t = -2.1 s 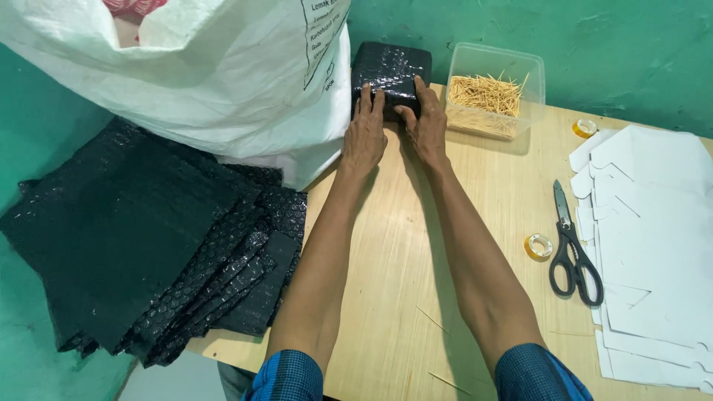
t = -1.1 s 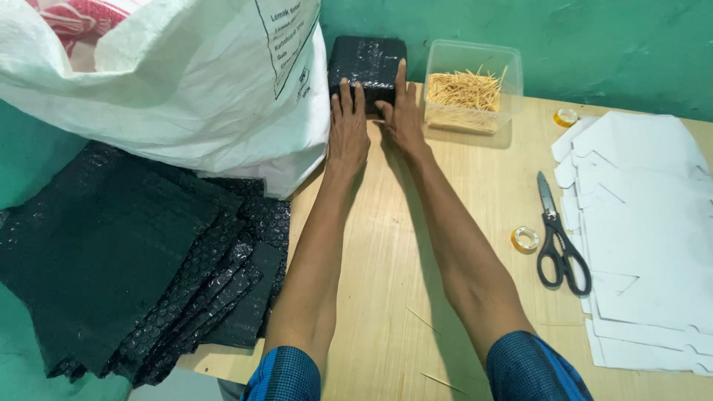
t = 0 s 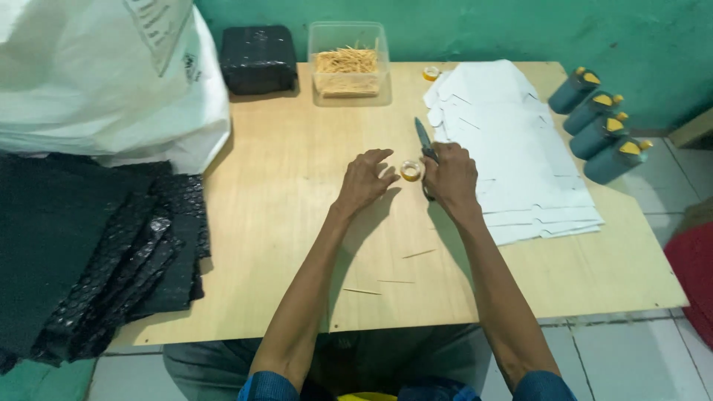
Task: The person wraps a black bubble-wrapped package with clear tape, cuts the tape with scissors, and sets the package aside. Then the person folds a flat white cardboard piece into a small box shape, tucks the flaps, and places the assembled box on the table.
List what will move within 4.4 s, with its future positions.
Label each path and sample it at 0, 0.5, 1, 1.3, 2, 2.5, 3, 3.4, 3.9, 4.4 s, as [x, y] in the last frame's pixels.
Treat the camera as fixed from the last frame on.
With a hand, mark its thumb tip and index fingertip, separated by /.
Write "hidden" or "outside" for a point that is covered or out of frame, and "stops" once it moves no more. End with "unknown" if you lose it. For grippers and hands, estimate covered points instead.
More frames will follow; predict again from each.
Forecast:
black-handled scissors: [428, 151] [427, 156] [421, 128] [417, 121] [413, 115] stops
small yellow-cored tape roll: [411, 170] [407, 160] [405, 136] [405, 131] [403, 129] [425, 131] [429, 127] stops
small yellow-cored tape roll: [431, 74] [431, 74] [431, 74] [431, 74] [431, 74] [431, 74] [431, 74] [422, 80] [422, 78] [419, 103]
left hand: [397, 175]/[391, 151] [411, 167]/[410, 148] [410, 145]/[403, 125] [409, 138]/[402, 117] [412, 139]/[404, 116] [409, 142]/[412, 129] [414, 145]/[413, 127] [414, 142]/[406, 125] stops
right hand: [424, 158]/[434, 148] [425, 181]/[432, 171] [416, 145]/[423, 141] [415, 139]/[420, 130] [412, 141]/[408, 121] [425, 137]/[433, 121] [427, 107]/[429, 105] [425, 82]/[429, 63] [421, 81]/[424, 64] [417, 102]/[424, 93]

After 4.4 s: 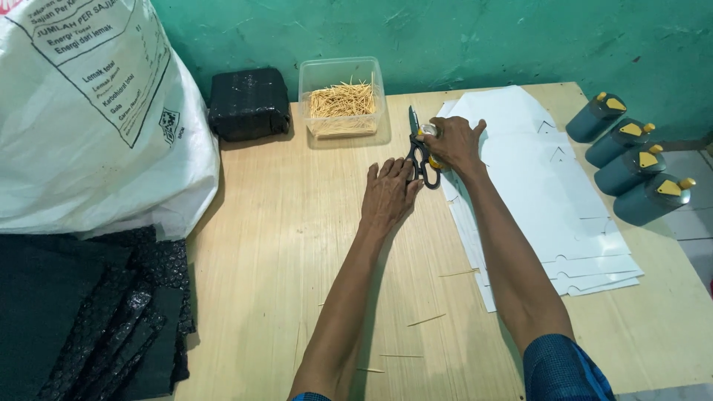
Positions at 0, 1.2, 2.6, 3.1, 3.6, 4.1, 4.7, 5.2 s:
left hand: [419, 181]/[411, 160] [395, 219]/[402, 207] [462, 238]/[482, 208] [464, 224]/[475, 206] [462, 227]/[473, 199] [470, 220]/[480, 186] [493, 233]/[525, 214] [478, 223]/[489, 196]
right hand: [424, 133]/[432, 122] [398, 232]/[401, 220] [477, 247]/[502, 208] [487, 265]/[496, 229] [501, 251]/[499, 236] [552, 241]/[549, 223] [518, 241]/[537, 216] [600, 244]/[642, 235]

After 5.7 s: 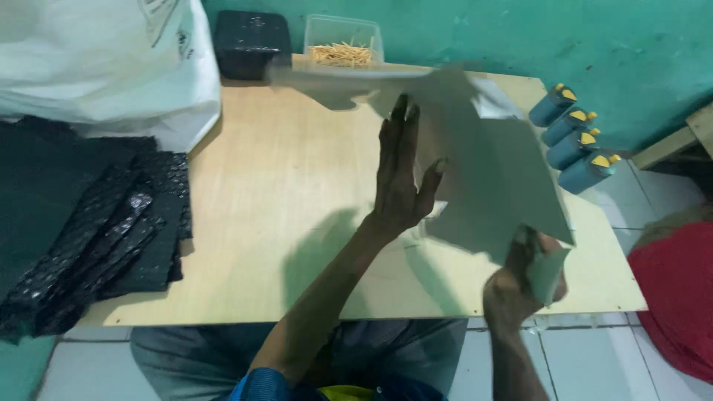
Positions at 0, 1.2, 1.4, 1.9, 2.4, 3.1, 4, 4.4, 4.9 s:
white cardboard box blank: [462, 156] [297, 198] [299, 192] [320, 196] [326, 182] [332, 179] [332, 181] stops
left hand: [444, 164]/[417, 110] [311, 298]/[322, 270] [297, 277]/[308, 259] [245, 268]/[255, 216] [260, 212]/[260, 204] [263, 203]/[261, 205] [266, 208]/[266, 207] [279, 208]/[278, 207] [281, 211]/[281, 208]
right hand: [526, 244]/[532, 238] [371, 261]/[363, 235] [370, 235]/[345, 218] [335, 240]/[318, 237] [325, 196]/[320, 193] [329, 195]/[328, 195] [330, 195]/[327, 197] [323, 208]/[318, 206] [321, 214]/[313, 208]

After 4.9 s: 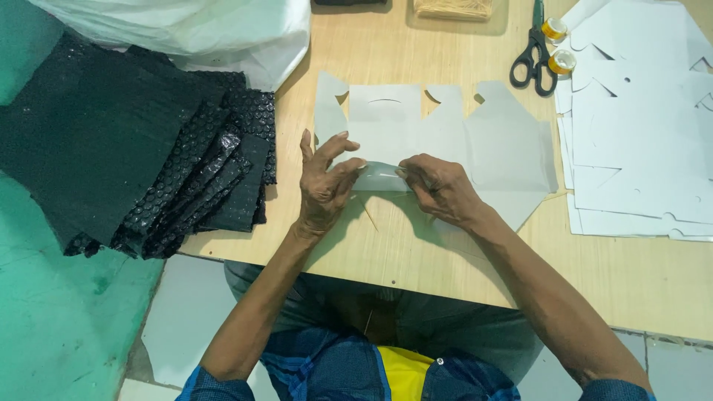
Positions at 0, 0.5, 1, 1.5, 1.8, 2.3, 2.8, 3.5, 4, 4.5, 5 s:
left hand: [364, 169]/[364, 164] [374, 175]/[366, 174] [368, 179]/[357, 183] [366, 174]/[355, 182] [370, 175]/[353, 184] [372, 173]/[354, 183] [376, 177]/[363, 175] [367, 180]/[368, 153] [367, 178]/[364, 161] [368, 173]/[383, 165] [363, 169]/[363, 172]
right hand: [406, 175]/[398, 167] [397, 184]/[393, 169] [395, 183]/[394, 175] [393, 179]/[394, 161] [387, 181]/[386, 175] [384, 182]/[380, 176] [387, 181]/[382, 179] [402, 178]/[402, 158] [410, 168]/[394, 164] [409, 168]/[391, 164] [414, 160]/[412, 144]

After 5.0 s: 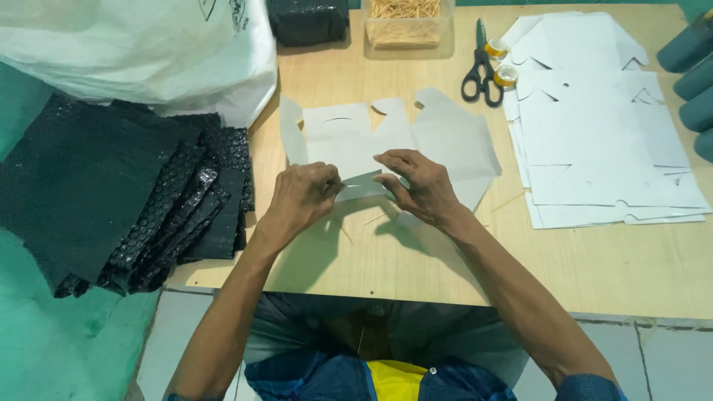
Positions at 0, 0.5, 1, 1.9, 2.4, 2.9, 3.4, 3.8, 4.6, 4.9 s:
white cardboard box blank: [384, 145] [351, 149] [363, 151] [430, 146] [415, 146] [410, 151] [405, 151] [398, 146] [343, 155] [387, 155]
left hand: [334, 186]/[334, 188] [400, 215]/[382, 179] [315, 225]/[323, 222] [400, 213]/[427, 190] [428, 186]/[429, 190] [446, 184]/[439, 193] [435, 191]/[446, 184] [416, 224]/[437, 167] [400, 205]/[364, 148] [370, 201]/[386, 192]
right hand: [377, 172]/[373, 158] [423, 139]/[418, 124] [348, 248]/[351, 203] [469, 241]/[449, 224] [500, 225]/[490, 223] [484, 199]/[481, 196] [459, 210]/[448, 181] [442, 210]/[435, 198] [419, 237]/[414, 222] [463, 205]/[454, 185]

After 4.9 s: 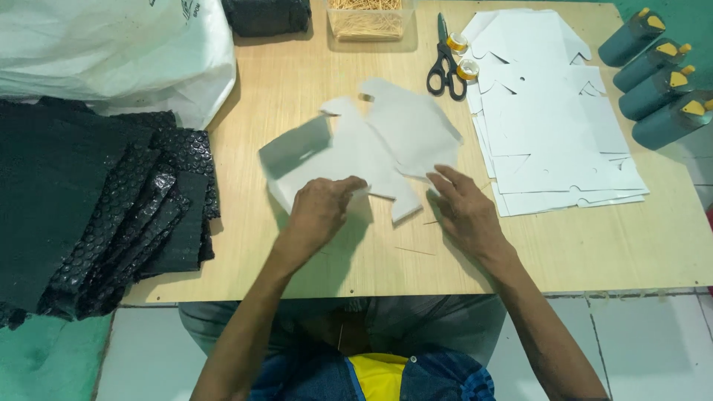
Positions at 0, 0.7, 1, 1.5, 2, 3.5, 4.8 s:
white cardboard box blank: [359, 150] [370, 156] [399, 151] [387, 157] [386, 143] [359, 121] [381, 109]
left hand: [344, 198]/[360, 188] [337, 189]/[343, 190] [359, 185]/[364, 184] [345, 179]/[353, 176] [344, 176]/[357, 180] [323, 144]/[343, 129] [353, 213]/[363, 210]
right hand: [436, 198]/[428, 178] [411, 206]/[404, 202] [402, 198]/[398, 187] [388, 188]/[388, 181] [365, 194]/[354, 188] [351, 205]/[333, 163] [431, 165]/[425, 128]

